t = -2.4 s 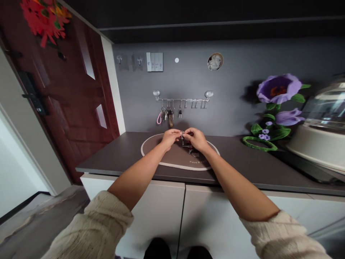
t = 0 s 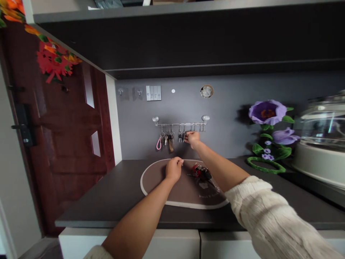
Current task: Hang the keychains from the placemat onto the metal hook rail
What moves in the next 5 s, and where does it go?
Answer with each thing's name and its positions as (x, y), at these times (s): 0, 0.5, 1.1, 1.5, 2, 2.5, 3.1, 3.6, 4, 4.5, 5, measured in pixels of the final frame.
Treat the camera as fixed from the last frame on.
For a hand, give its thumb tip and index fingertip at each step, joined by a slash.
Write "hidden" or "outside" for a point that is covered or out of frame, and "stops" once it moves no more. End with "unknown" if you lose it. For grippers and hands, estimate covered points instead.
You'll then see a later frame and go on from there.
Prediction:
keychain with red strap: (197, 172) (197, 172) (197, 172) (197, 172) (197, 172) (194, 170) (189, 165) (190, 165) (186, 159) (194, 160) (192, 145)
left hand: (182, 160)/(184, 164) (182, 161)/(183, 164) (187, 166)/(189, 166) (194, 172)/(195, 173) (196, 176)/(196, 176) (190, 166)/(192, 167) (186, 156)/(186, 157) (185, 152)/(184, 155) (181, 152)/(180, 154) (186, 160)/(186, 161) (185, 163)/(185, 164)
right hand: (187, 134)/(187, 133) (190, 136)/(189, 135) (193, 143)/(193, 142) (198, 155)/(197, 152) (200, 161)/(199, 158) (199, 161)/(197, 158) (195, 164)/(193, 163) (192, 166)/(190, 168) (194, 161)/(193, 163) (195, 150)/(194, 152) (195, 138)/(193, 140)

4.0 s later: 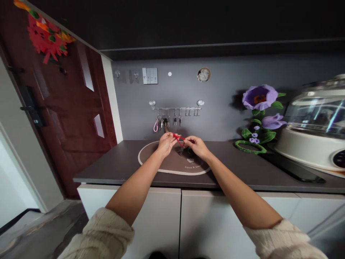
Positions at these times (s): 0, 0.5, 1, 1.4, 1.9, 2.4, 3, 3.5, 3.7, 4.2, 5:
keychain with red strap: (178, 139) (184, 139) (186, 127) (187, 122) stops
left hand: (174, 133)/(173, 134) (178, 140)/(179, 141) (178, 142)/(178, 143) (181, 141)/(179, 145) (181, 141)/(179, 145) (181, 141)/(179, 145) (181, 143)/(179, 146) (184, 149)/(185, 148) (187, 149)/(189, 147) (187, 150)/(189, 150) (185, 140)/(187, 142)
right hand: (184, 140)/(183, 142) (186, 131)/(186, 133) (188, 121)/(186, 122) (189, 112)/(187, 113) (190, 112)/(188, 113) (189, 115)/(188, 117) (189, 117)/(187, 118) (193, 128)/(190, 128) (195, 136)/(192, 136) (195, 143)/(193, 143) (191, 144)/(189, 142)

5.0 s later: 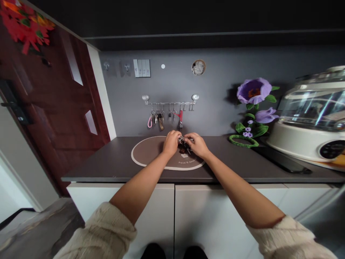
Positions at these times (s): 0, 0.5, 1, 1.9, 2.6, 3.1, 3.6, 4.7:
keys with brown leather strap: (182, 143) (182, 144) (183, 143) (188, 125) (186, 120) (186, 121) hidden (184, 123)
right hand: (186, 139)/(184, 137) (184, 139)/(184, 138) (186, 135)/(187, 136) (192, 111)/(192, 113) (188, 110)/(188, 110) (186, 109)/(186, 110) unknown

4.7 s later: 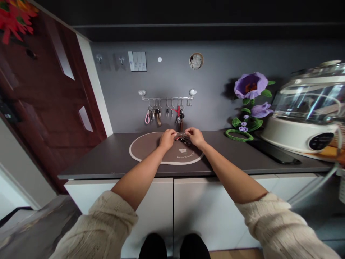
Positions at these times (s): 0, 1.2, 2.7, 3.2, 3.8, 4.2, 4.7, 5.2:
black and silver key bunch: (185, 141) (183, 140) (182, 131) (188, 119) (189, 109) (189, 110) (188, 112) (188, 114)
right hand: (186, 133)/(185, 133) (187, 133)/(184, 133) (184, 128)/(185, 130) (190, 116)/(191, 117) (191, 106)/(191, 105) (190, 106)/(190, 105) (189, 109)/(190, 109) (190, 113)/(190, 113)

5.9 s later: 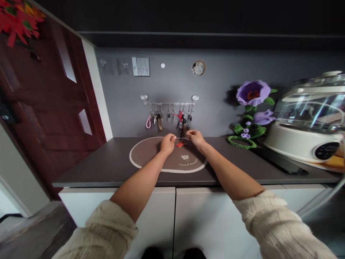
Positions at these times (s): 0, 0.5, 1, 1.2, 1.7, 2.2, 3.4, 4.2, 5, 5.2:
key with red-orange tag: (180, 145) (180, 144) (179, 144) (179, 143) (180, 141) (179, 139) (196, 118) (194, 116) stops
left hand: (175, 137)/(176, 138) (175, 140)/(177, 140) (175, 140)/(177, 140) (175, 140)/(177, 140) (178, 136)/(179, 137) (177, 135)/(178, 135) (177, 137)/(178, 139) (178, 137)/(178, 140) (178, 137)/(176, 134) (179, 137)/(169, 122)
right hand: (187, 133)/(187, 134) (184, 143)/(184, 142) (184, 141)/(184, 141) (183, 139)/(183, 139) (181, 135)/(181, 136) (180, 136)/(180, 136) (197, 115)/(197, 114) (194, 113)/(194, 114) (193, 122)/(193, 122) (188, 129)/(190, 121)

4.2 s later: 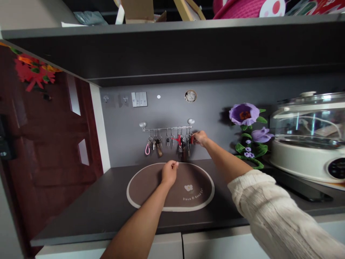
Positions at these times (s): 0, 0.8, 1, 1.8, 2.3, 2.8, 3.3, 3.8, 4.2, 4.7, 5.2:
key bunch with pink loop and tan fob: (154, 146) (154, 146) (154, 146) (154, 146) (154, 146) (157, 142) (155, 138) (155, 131) (163, 134) (157, 174) (160, 176)
keychain with red strap: (179, 142) (179, 142) (179, 142) (179, 142) (179, 142) (178, 139) (181, 137) (181, 137) (182, 127) (180, 176) (180, 178)
keys with brown leather strap: (183, 147) (183, 147) (183, 147) (183, 147) (183, 147) (183, 140) (186, 143) (187, 140) (187, 132) (190, 179) (187, 178)
black and silver key bunch: (188, 142) (188, 142) (188, 142) (188, 142) (188, 142) (186, 139) (188, 134) (188, 131) (189, 122) (187, 172) (185, 172)
key with red-orange tag: (192, 139) (190, 140) (190, 140) (190, 140) (190, 140) (189, 136) (191, 134) (193, 146) (194, 158) (196, 175) (187, 166)
left hand: (178, 163)/(178, 166) (178, 164)/(176, 160) (178, 165)/(167, 148) (161, 195)/(148, 162) (158, 153)/(143, 142) (162, 144)/(148, 139) (159, 139)/(152, 133) (159, 131)/(156, 128) (166, 136)/(163, 132) (162, 171)/(160, 161) (159, 169)/(161, 170)
right hand: (191, 136)/(192, 136) (191, 145)/(191, 145) (187, 155)/(188, 145) (180, 186)/(189, 156) (183, 148)/(197, 136) (178, 142)/(192, 135) (183, 136)/(192, 131) (184, 134)/(189, 128) (185, 125)/(189, 120) (184, 167)/(182, 163) (167, 145)/(173, 143)

